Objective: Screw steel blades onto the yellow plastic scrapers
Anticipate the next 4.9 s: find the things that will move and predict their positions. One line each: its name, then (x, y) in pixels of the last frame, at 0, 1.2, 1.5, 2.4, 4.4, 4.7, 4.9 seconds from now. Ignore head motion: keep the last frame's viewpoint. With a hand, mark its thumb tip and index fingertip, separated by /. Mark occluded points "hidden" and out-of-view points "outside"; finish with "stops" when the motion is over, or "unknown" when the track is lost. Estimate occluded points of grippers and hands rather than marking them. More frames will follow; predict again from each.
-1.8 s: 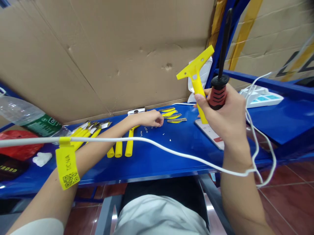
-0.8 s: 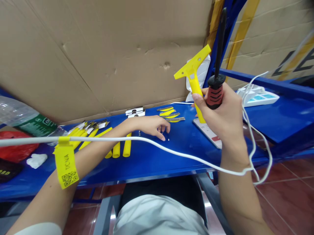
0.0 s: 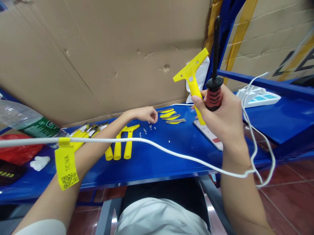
red and black screwdriver: (214, 84) (215, 83) (215, 83) (185, 95) hidden hidden hidden
yellow scraper handle without blade: (193, 82) (194, 81) (193, 82) (159, 106) (93, 153) stops
yellow scraper with steel blade: hidden hidden hidden hidden (91, 139) (95, 136) (89, 132)
black and white packaging card: hidden hidden hidden hidden (103, 130) (104, 129) (97, 124)
small silver screw: (169, 141) (168, 130) (155, 122) hidden hidden hidden hidden
left hand: (153, 123)/(155, 123) (165, 130)/(168, 131) (156, 122)/(156, 122) (163, 108)/(165, 112) (101, 140)/(102, 138) (94, 139)/(95, 136) (91, 135)/(90, 128)
right hand: (192, 97)/(203, 102) (191, 96)/(204, 102) (192, 97)/(204, 102) (162, 117)/(171, 112) unknown

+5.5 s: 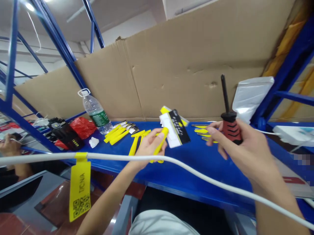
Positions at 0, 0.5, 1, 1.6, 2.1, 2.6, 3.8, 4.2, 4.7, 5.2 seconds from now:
red and black screwdriver: (229, 119) (228, 123) (229, 125) (293, 118) outside outside (278, 118) (263, 119) (218, 140) (248, 140)
yellow scraper with steel blade: (163, 136) (192, 157) (186, 162) (211, 144) (226, 133) (237, 142) (216, 147) (209, 152) (190, 165) (190, 170)
black and white packaging card: (175, 129) (205, 151) (197, 150) (211, 166) (198, 155) (235, 185) hidden hidden hidden hidden
left hand: (166, 133)/(167, 132) (195, 154)/(187, 132) (188, 153)/(180, 140) (193, 161)/(190, 171) (186, 163)/(178, 173) (215, 192)/(203, 191) (170, 117)/(167, 113) (210, 156)/(196, 122) (197, 156)/(191, 149) (198, 159)/(195, 158)
right hand: (206, 127)/(211, 129) (207, 135)/(220, 138) (202, 140)/(218, 140) (228, 127)/(255, 133) (262, 117)/(289, 130) (264, 117)/(289, 128) (225, 120)/(248, 129) (215, 123)/(232, 127) (224, 129)/(231, 136) (270, 115)/(277, 129)

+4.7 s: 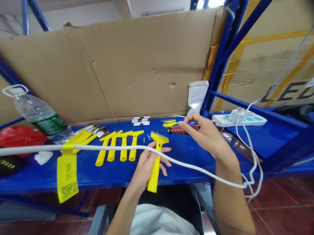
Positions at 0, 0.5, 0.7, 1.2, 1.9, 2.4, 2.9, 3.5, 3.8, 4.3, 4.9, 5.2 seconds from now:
red and black screwdriver: (176, 131) (191, 127) (190, 130) (189, 131) (185, 132) (182, 134) (182, 134) (183, 134) (185, 134) (186, 132) stops
yellow scraper with steel blade: (157, 157) (157, 161) (156, 162) (156, 162) (155, 163) stops
left hand: (162, 148)/(158, 142) (163, 150)/(162, 150) (162, 150)/(161, 149) (163, 150)/(161, 148) (163, 150)/(161, 147) (164, 151)/(161, 146) (165, 151)/(162, 147) (164, 151)/(162, 147) (163, 150)/(161, 148) (163, 149)/(160, 147) stops
right hand: (178, 122)/(184, 126) (200, 108)/(205, 118) (194, 110)/(201, 120) (192, 111)/(200, 121) (189, 117)/(194, 122) (181, 130)/(187, 123) (184, 123)/(189, 120) (184, 122)/(192, 118) (187, 121)/(192, 121) (190, 124)/(190, 116) (189, 123)/(187, 115) (190, 124)/(186, 112)

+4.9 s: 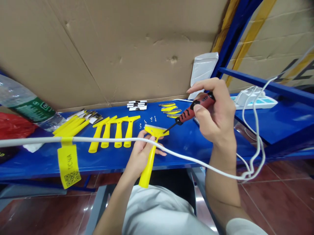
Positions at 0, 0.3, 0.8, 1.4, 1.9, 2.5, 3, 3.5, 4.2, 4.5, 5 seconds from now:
red and black screwdriver: (187, 115) (187, 115) (186, 116) (186, 116) (193, 117) (193, 118) (189, 117) (185, 118) (181, 117) stops
left hand: (159, 135)/(156, 133) (159, 135)/(155, 132) (159, 135)/(157, 132) (157, 135)/(157, 136) (157, 135)/(157, 140) (159, 135)/(158, 142) (159, 134)/(156, 140) (163, 134)/(158, 135) (163, 133)/(157, 131) (161, 134)/(155, 132) (161, 133)/(154, 131)
right hand: (192, 104)/(191, 94) (193, 106)/(189, 90) (189, 102)/(193, 94) (188, 103)/(194, 99) (196, 109)/(207, 104) (194, 107)/(205, 99) (188, 110)/(196, 103) (181, 108)/(187, 105) (181, 108)/(186, 107) stops

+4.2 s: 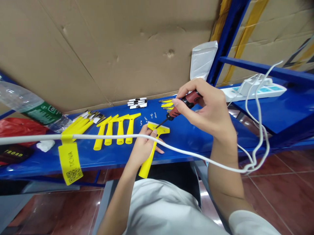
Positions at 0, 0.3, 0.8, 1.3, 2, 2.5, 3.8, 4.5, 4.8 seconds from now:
left hand: (161, 128)/(156, 127) (160, 129)/(155, 128) (160, 129)/(154, 127) (164, 132)/(156, 126) (164, 135)/(156, 129) stops
right hand: (175, 102)/(180, 101) (174, 101)/(180, 100) (173, 102)/(180, 99) (168, 109)/(178, 103) (174, 104)/(179, 100) (176, 105)/(180, 99) (173, 106)/(179, 96) (175, 107)/(180, 94) (176, 106)/(180, 94)

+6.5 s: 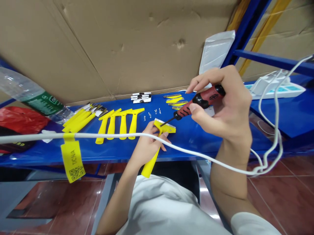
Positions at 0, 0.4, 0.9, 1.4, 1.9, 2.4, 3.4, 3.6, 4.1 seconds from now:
red and black screwdriver: (187, 109) (187, 107) (189, 109) (188, 110) (187, 109) (188, 110) (188, 109) (193, 106) (194, 107)
left hand: (172, 133)/(164, 126) (171, 132)/(165, 128) (172, 131)/(165, 128) (166, 127)/(161, 130) (170, 131)/(162, 127) (171, 134)/(163, 128) (170, 129)/(163, 129) stops
right hand: (186, 108)/(195, 94) (186, 106)/(195, 94) (189, 106)/(195, 97) (187, 106)/(194, 98) (188, 103)/(196, 94) (187, 107)/(196, 91) (188, 97)/(197, 92) (197, 89)/(207, 91) (197, 89)/(207, 91)

